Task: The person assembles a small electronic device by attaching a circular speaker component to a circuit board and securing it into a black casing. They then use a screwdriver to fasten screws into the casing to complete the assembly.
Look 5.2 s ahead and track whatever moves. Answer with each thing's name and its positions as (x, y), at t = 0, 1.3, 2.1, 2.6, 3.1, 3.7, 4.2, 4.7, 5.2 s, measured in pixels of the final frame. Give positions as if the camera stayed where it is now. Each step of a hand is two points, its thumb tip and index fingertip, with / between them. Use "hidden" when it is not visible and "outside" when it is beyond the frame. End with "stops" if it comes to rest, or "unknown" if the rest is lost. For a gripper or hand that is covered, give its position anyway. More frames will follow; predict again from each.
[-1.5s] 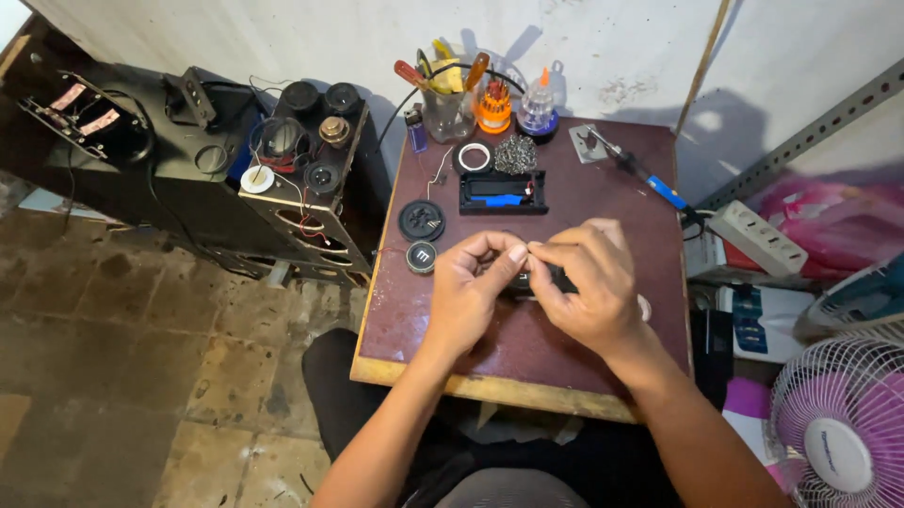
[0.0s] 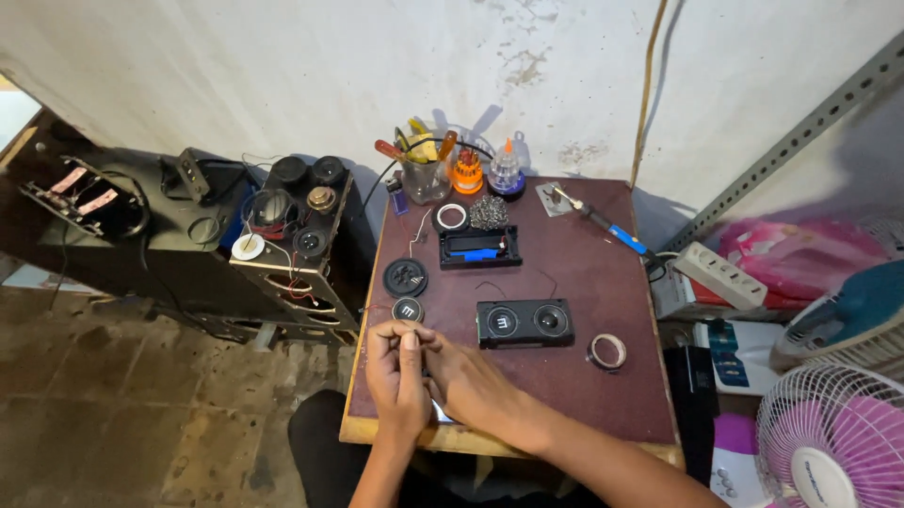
small red screwdriver: hidden hidden hidden (469, 142) (520, 129) (630, 324) (556, 351) (548, 352) (587, 333)
left hand: (407, 338)/(417, 336) (449, 344)/(455, 350) (445, 340)/(452, 346) (445, 339)/(453, 346) (443, 343)/(451, 346) (461, 347)/(470, 351) (511, 339)/(518, 346) (514, 340)/(516, 346) (541, 320)/(546, 324)
right hand: (424, 373)/(412, 354) (485, 139)/(480, 140) (469, 139)/(459, 143) (475, 124)/(468, 134) (536, 114)/(539, 116) (623, 292)/(613, 294) (548, 356)/(540, 344) (539, 355)/(530, 344) (567, 335)/(554, 321)

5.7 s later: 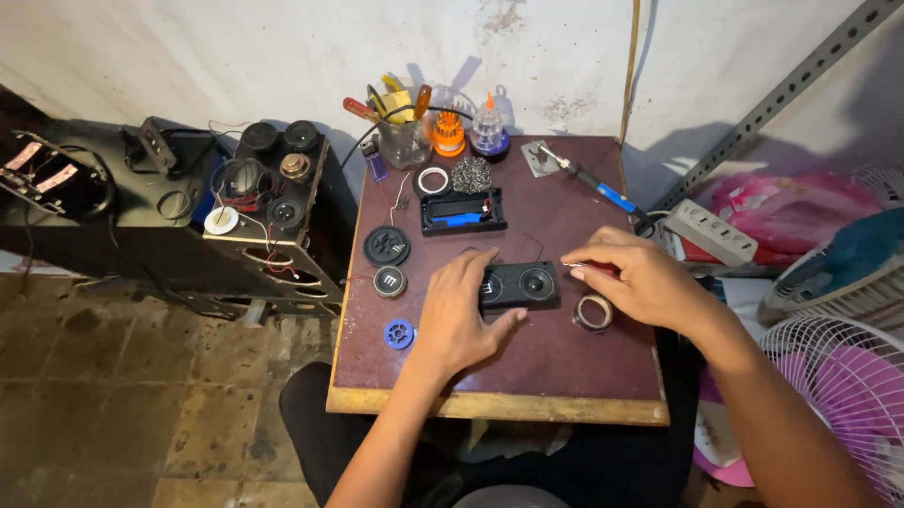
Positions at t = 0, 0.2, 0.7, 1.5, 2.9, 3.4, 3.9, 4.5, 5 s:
black rectangular speaker casing: (514, 285) (515, 285) (512, 287) (513, 299) (483, 263) (487, 262) stops
small red screwdriver: (596, 267) (595, 264) (602, 260) (568, 242) (536, 270) hidden hidden (506, 274) (501, 270)
left hand: (520, 318)/(496, 253) (516, 324)/(501, 252) (508, 324)/(500, 264) (507, 336)/(499, 266) (448, 237)/(498, 230) (452, 238)/(496, 233) (458, 236)/(495, 238) (461, 235)/(499, 246) (461, 237)/(501, 245)
right hand: (579, 274)/(567, 265) (579, 270)/(566, 261) (583, 267)/(570, 257) (545, 245)/(538, 234) (514, 270)/(501, 256) (510, 279)/(497, 272) (505, 281)/(504, 280) (510, 285)/(514, 279) (507, 280)/(518, 278)

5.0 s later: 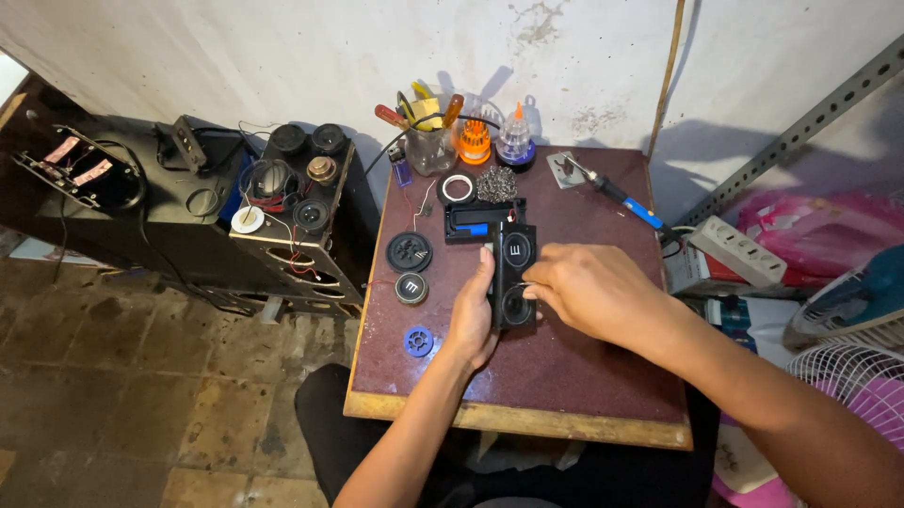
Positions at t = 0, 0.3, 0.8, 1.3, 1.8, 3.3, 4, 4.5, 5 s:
small red screwdriver: (528, 284) (539, 279) (538, 261) (531, 267) (530, 271) (540, 277) (532, 277) stops
right hand: (534, 294)/(545, 293) (542, 292)/(543, 282) (531, 273)/(533, 255) (522, 276)/(524, 257) (523, 275)/(531, 267) (522, 282)/(532, 272) (524, 290)/(532, 279) (523, 292)/(528, 275) (530, 295)/(530, 285)

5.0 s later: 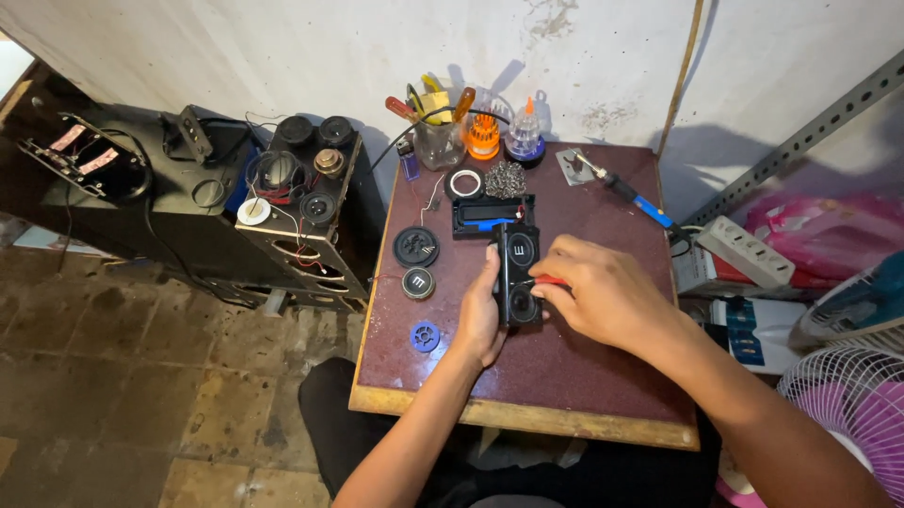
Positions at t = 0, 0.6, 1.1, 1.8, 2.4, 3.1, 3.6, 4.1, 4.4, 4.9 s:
black rectangular speaker casing: (520, 277) (527, 310) (525, 320) (522, 321) (522, 321) (531, 296) (552, 246) (542, 240) stops
small red screwdriver: (544, 279) (559, 206) (433, 238) (426, 247) (436, 235) (618, 262) (621, 279) (576, 305) (569, 306) (576, 298)
left hand: (492, 246)/(528, 259) (500, 272)/(548, 289) (497, 289)/(548, 300) (495, 286)/(547, 301) (494, 289)/(546, 300) (500, 262)/(557, 275) (521, 217)/(566, 223) (508, 219)/(553, 218) stops
right hand: (539, 291)/(540, 281) (561, 216)/(542, 193) (439, 233)/(441, 236) (434, 240)/(441, 238) (446, 228)/(448, 230) (586, 264)/(585, 264) (586, 283)/(579, 267) (544, 280)/(536, 276) stops

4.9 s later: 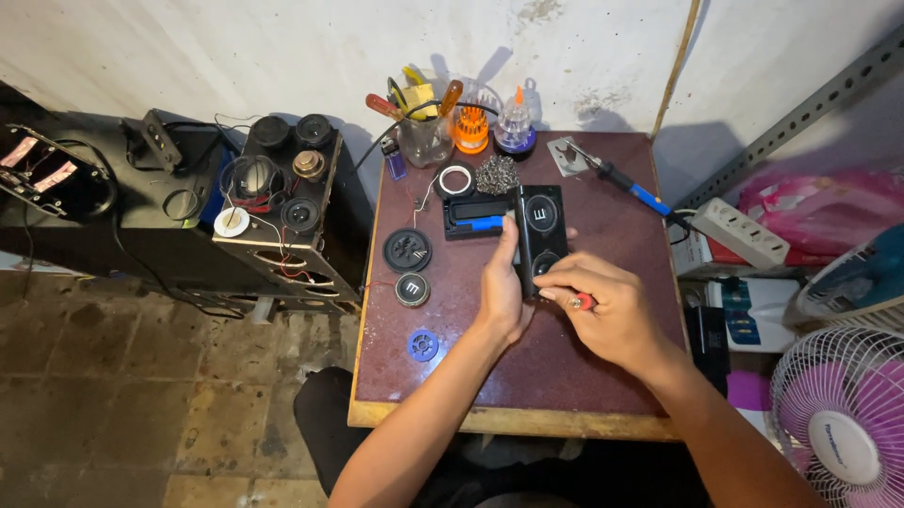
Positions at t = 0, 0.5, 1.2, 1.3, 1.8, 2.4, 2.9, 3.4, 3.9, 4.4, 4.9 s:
small red screwdriver: (582, 302) (579, 307) (574, 303) (573, 303) (569, 306) (600, 288) (578, 280) (570, 280) (566, 284) (561, 281) (559, 281)
right hand: (544, 283)/(532, 282) (545, 285)/(534, 282) (544, 286)/(537, 284) (544, 287)/(539, 286) (543, 285)/(542, 286) (586, 295)/(580, 266) (571, 284)/(570, 277) (565, 282)/(565, 278) (565, 289)/(565, 282) (561, 292)/(568, 280) (557, 291)/(564, 278)

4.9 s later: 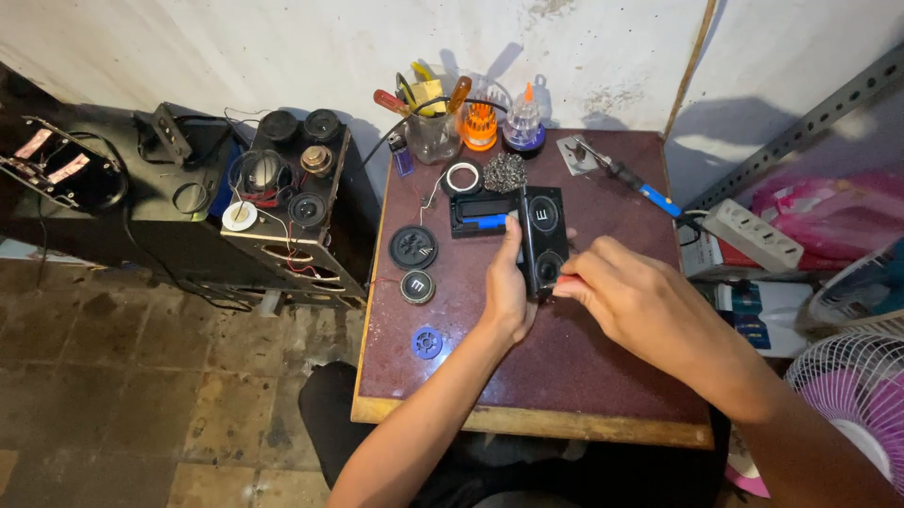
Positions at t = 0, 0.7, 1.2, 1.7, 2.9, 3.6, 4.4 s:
black rectangular speaker casing: (545, 241) (542, 242) (544, 241) (540, 240) (542, 241) (545, 242) (509, 253)
small red screwdriver: (565, 282) (566, 281) (564, 283) (565, 281) (564, 284) (564, 285) (642, 185)
left hand: (506, 217)/(560, 224) (506, 218)/(550, 218) (506, 219)/(549, 219) (504, 220)/(545, 216) (506, 220)/(550, 221) (509, 218)/(554, 221) (463, 232)/(520, 215)
right hand: (563, 292)/(570, 280) (557, 291)/(564, 273) (557, 289)/(562, 281) (559, 294)/(563, 283) (555, 295)/(556, 278) (559, 302)/(551, 279) (618, 199)/(639, 166)

